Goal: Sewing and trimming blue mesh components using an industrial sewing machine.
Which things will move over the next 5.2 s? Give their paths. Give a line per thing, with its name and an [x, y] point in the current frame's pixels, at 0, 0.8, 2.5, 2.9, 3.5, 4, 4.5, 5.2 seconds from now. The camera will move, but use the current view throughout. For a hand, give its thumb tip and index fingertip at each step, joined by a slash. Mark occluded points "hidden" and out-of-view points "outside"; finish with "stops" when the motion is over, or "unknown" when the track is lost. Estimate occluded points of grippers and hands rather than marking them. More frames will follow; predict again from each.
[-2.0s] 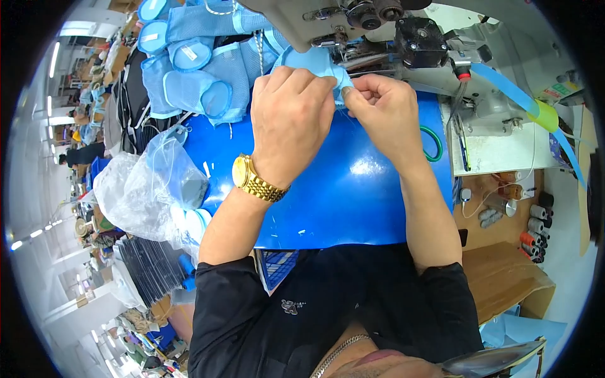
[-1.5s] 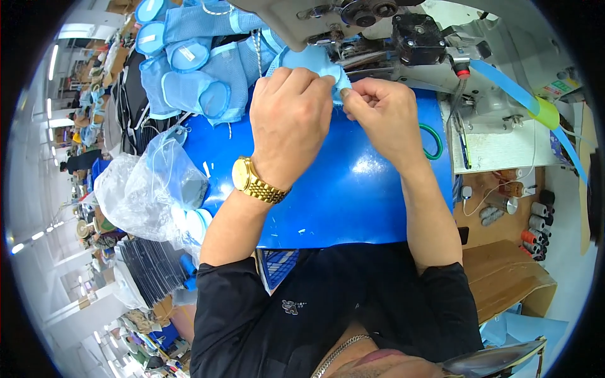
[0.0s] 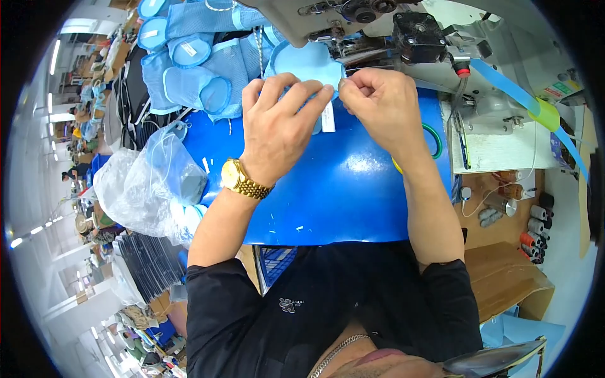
blue mesh drawstring pouch: [310, 70] [309, 71] [318, 84] [316, 86] [312, 82] [317, 90] [315, 89] [320, 89]
left hand: [311, 106]/[325, 88] [319, 102]/[331, 89] [325, 81]/[320, 69] [315, 96]/[326, 79] [326, 100]/[338, 79] [331, 95]/[328, 77] [330, 92]/[336, 77] [333, 86]/[336, 78]
right hand: [345, 87]/[352, 96] [343, 75]/[347, 83] [383, 104]/[375, 100] [338, 112]/[340, 86] [334, 110]/[331, 82] [343, 109]/[337, 81] [344, 104]/[334, 78] [342, 105]/[331, 78]

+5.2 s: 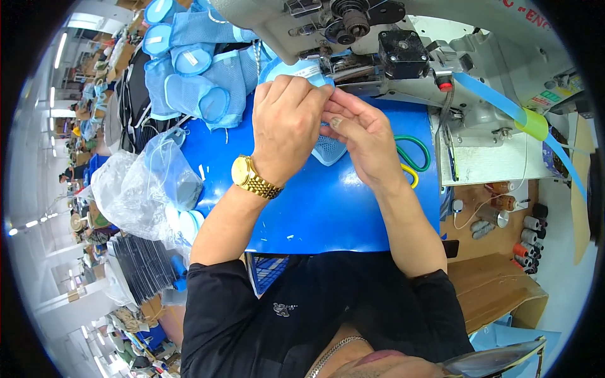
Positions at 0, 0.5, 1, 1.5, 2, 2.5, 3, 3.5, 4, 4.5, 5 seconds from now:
blue mesh drawstring pouch: [312, 102] [312, 96] [292, 87] [300, 85] [301, 101] [302, 171] [278, 243] [296, 235] [171, 89] outside outside
left hand: [325, 99]/[328, 91] [332, 98]/[338, 91] [337, 100]/[339, 90] [352, 102]/[348, 90] [318, 97]/[323, 80] [309, 138]/[314, 135] [239, 197]/[247, 189] [255, 209]/[286, 191] [192, 87]/[190, 70] [316, 117]/[313, 117] [353, 74]/[338, 74]
right hand: [333, 118]/[323, 91] [394, 146]/[383, 123] unknown

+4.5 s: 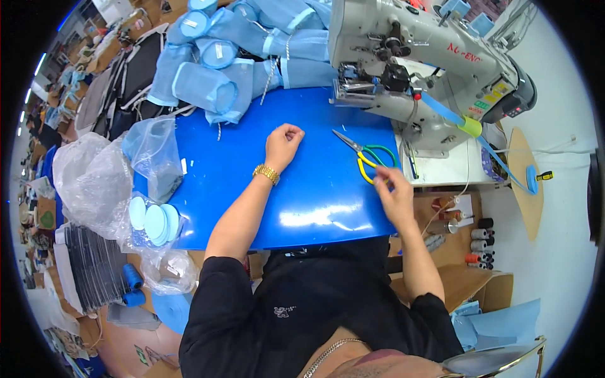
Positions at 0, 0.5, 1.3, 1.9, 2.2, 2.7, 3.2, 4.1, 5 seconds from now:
left hand: [303, 133]/[299, 134] [349, 96]/[339, 94] [340, 98]/[329, 86] [340, 97]/[335, 96] [336, 99]/[332, 97] [337, 101]/[330, 85] [345, 97]/[336, 85] [307, 122]/[302, 111] [299, 142]/[297, 137]
right hand: [377, 181]/[379, 171] [374, 171]/[375, 164] [424, 111]/[432, 98] [422, 103]/[424, 100] [422, 101]/[423, 103] [436, 116]/[443, 103] [392, 195]/[395, 186] [402, 203]/[407, 195] [435, 316]/[441, 313]

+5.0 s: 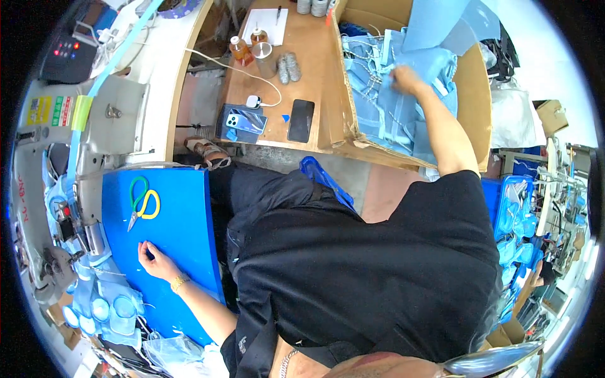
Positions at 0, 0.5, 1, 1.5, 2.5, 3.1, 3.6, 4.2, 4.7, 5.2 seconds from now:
blue mesh drawstring pouch: [402, 80] outside [172, 272] [173, 309] [191, 276] [196, 270] [196, 270] [196, 268] [194, 268] [170, 266]
scissors with yellow and green handles: [141, 206] [141, 206] [141, 206] [141, 189] [167, 273] [189, 261] [200, 260] [204, 256] [203, 255] [160, 249]
left hand: [148, 243]/[145, 243] [156, 242]/[150, 240] [190, 306]/[183, 306] [202, 306]/[189, 312] [183, 297]/[180, 289] [190, 290]/[190, 284] [191, 287]/[189, 279] [193, 285]/[192, 277] [193, 283]/[193, 277] [176, 280]/[177, 271]
right hand: [391, 87]/[390, 77] outside [179, 247]/[181, 248] [153, 178]/[140, 172] [180, 279]/[161, 276] [212, 267]/[181, 257] [224, 263]/[192, 258] [226, 258]/[197, 255] [225, 258]/[198, 250] [177, 265]/[151, 241]

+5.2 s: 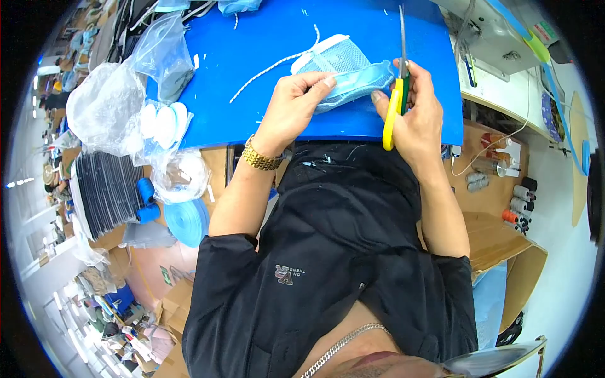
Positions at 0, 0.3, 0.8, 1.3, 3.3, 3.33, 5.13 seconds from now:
blue mesh drawstring pouch: [340, 72] [339, 77] [328, 118] [318, 133] [334, 58] stops
scissors with yellow and green handles: [400, 83] [397, 87] [367, 98] [397, 112] [416, 46] stops
round light blue fabric piece: hidden hidden hidden hidden [161, 130] [161, 130] [176, 124]
left hand: [333, 84]/[338, 83] [336, 98]/[338, 87] [350, 94]/[350, 36] [346, 97]/[343, 94] [196, 97]/[194, 94] [187, 103]/[184, 100] [180, 125]/[176, 127]
right hand: [369, 96]/[400, 67] [357, 102]/[391, 68] [355, 124]/[360, 83] [374, 132]/[387, 92] [363, 98]/[361, 90] stops

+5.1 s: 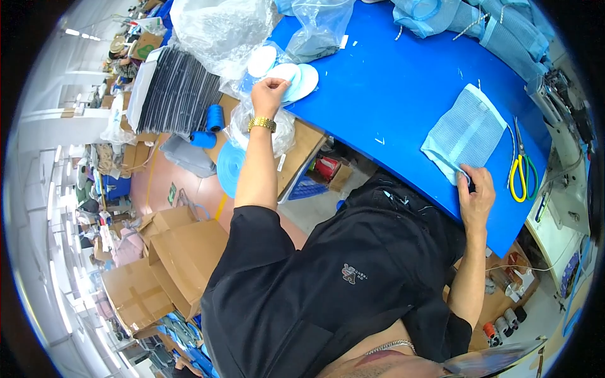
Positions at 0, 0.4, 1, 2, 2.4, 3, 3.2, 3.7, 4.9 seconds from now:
blue mesh drawstring pouch: [465, 134] [465, 134] [465, 134] [465, 134] [465, 134] [465, 134] [465, 134] [465, 134] [453, 141]
round light blue fabric piece: [285, 79] [284, 81] [273, 75] [465, 171] [445, 184] [448, 161] [438, 188] [429, 195] [432, 185]
left hand: [288, 83]/[282, 81] [286, 86]/[282, 80] [273, 75]/[268, 84] [431, 153]/[442, 155] [435, 166]/[435, 167] [435, 175]/[442, 164] [429, 168]/[432, 172] [426, 171]/[424, 178] [432, 168]/[429, 161]

